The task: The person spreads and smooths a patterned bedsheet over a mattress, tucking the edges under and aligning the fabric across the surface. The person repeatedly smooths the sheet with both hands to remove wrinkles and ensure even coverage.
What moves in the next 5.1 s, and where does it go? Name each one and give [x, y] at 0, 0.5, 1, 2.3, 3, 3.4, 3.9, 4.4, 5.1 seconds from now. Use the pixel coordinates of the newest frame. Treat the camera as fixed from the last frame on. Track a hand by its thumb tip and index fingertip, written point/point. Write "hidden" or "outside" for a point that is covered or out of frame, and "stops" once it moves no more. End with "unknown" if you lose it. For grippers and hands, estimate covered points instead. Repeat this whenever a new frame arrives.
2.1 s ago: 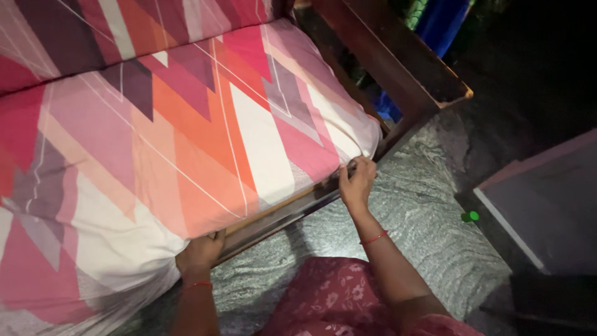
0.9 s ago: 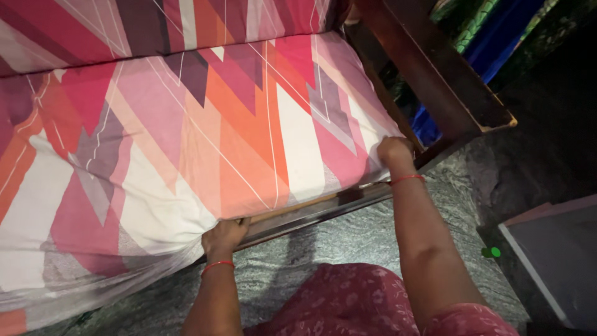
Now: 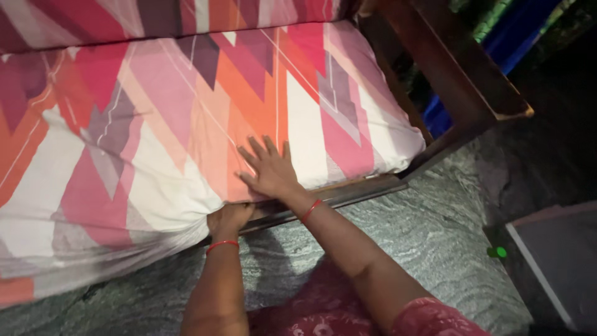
pink, orange and white patterned bedsheet: [182, 135] [144, 143] [152, 136] [201, 126] [196, 118] [188, 118] [194, 119] [143, 140] [98, 174]
left hand: [254, 200]/[242, 202] [247, 222]/[233, 216] [205, 199]/[203, 194] [231, 213]/[231, 210] [255, 158]/[235, 136] [252, 158]/[234, 137] [248, 156]/[231, 136] [244, 159]/[224, 138] [47, 249]/[48, 260]
right hand: [245, 174]/[250, 147] [368, 139]/[387, 125] [380, 139]/[384, 140] [338, 126]/[348, 106] [267, 123]/[266, 102] [380, 108]/[393, 100] [384, 122]/[403, 130] [347, 136]/[370, 123] [188, 254]/[175, 237]

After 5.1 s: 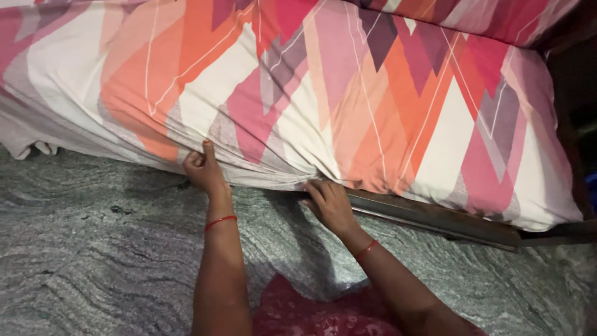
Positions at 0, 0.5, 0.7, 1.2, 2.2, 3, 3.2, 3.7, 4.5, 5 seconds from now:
pink, orange and white patterned bedsheet: [271, 103] [265, 102] [261, 100] [263, 103] [267, 79] [249, 66] [245, 39] [262, 20] [297, 44] [301, 30]
left hand: [206, 143]/[200, 152] [182, 168]/[182, 166] [186, 154]/[189, 161] [161, 147]/[179, 138] [147, 111]/[169, 86] [217, 108]/[194, 86] [217, 109]/[194, 87] [228, 87]/[197, 59] [238, 54]/[199, 34] [242, 61]/[215, 24]
right hand: [306, 204]/[306, 184] [312, 196]/[302, 183] [309, 193]/[302, 185] [284, 208]/[282, 187] [261, 134]/[273, 113] [282, 206]/[282, 181] [331, 149]/[332, 138] [330, 114]/[343, 89] [313, 41]/[314, 21] [322, 52]/[322, 28]

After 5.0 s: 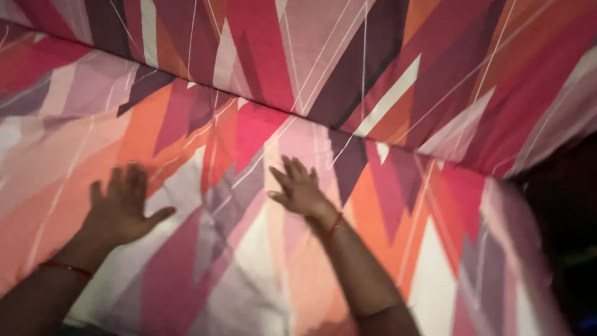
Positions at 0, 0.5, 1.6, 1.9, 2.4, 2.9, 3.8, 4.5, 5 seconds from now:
pink, orange and white patterned bedsheet: [247, 168] [187, 163] [205, 156] [197, 190] [159, 211] [99, 208] [52, 224] [88, 223] [93, 225]
left hand: [169, 205]/[142, 163] [145, 191]/[150, 146] [98, 144]/[91, 124] [102, 226]/[97, 180] [95, 254]/[83, 214] [49, 229]/[39, 228] outside outside outside
right hand: [271, 191]/[274, 163] [271, 191]/[278, 167] [222, 224]/[236, 203] [218, 224]/[231, 206] [226, 230]/[237, 222] [113, 304]/[140, 283] [90, 333]/outside outside outside

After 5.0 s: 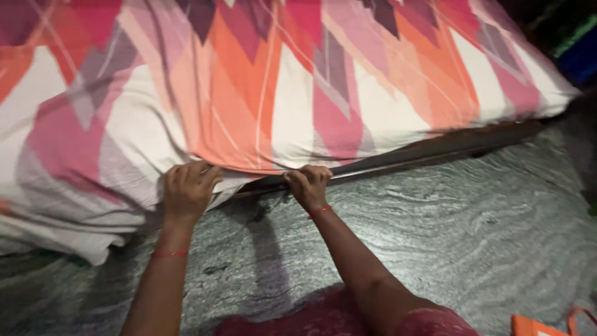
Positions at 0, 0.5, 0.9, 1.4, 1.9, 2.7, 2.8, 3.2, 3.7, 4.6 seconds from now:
pink, orange and white patterned bedsheet: [247, 93] [232, 101] [223, 99] [233, 100] [237, 97] [234, 95] [237, 92] [236, 96] [241, 100] [240, 86]
left hand: [221, 179]/[217, 169] [208, 191]/[212, 189] [218, 197]/[211, 190] [257, 202]/[237, 178] [260, 182]/[243, 179] [267, 194]/[247, 167] [269, 189]/[248, 168] [265, 177]/[252, 174] [269, 198]/[257, 190] [236, 96]/[215, 73]
right hand: [286, 177]/[290, 175] [274, 182]/[266, 179] [271, 188]/[264, 182] [279, 187]/[281, 174] [269, 188]/[282, 170] [296, 170]/[304, 165] [289, 171]/[303, 172] [292, 168]/[305, 171] [291, 179]/[295, 176] [266, 116]/[271, 84]

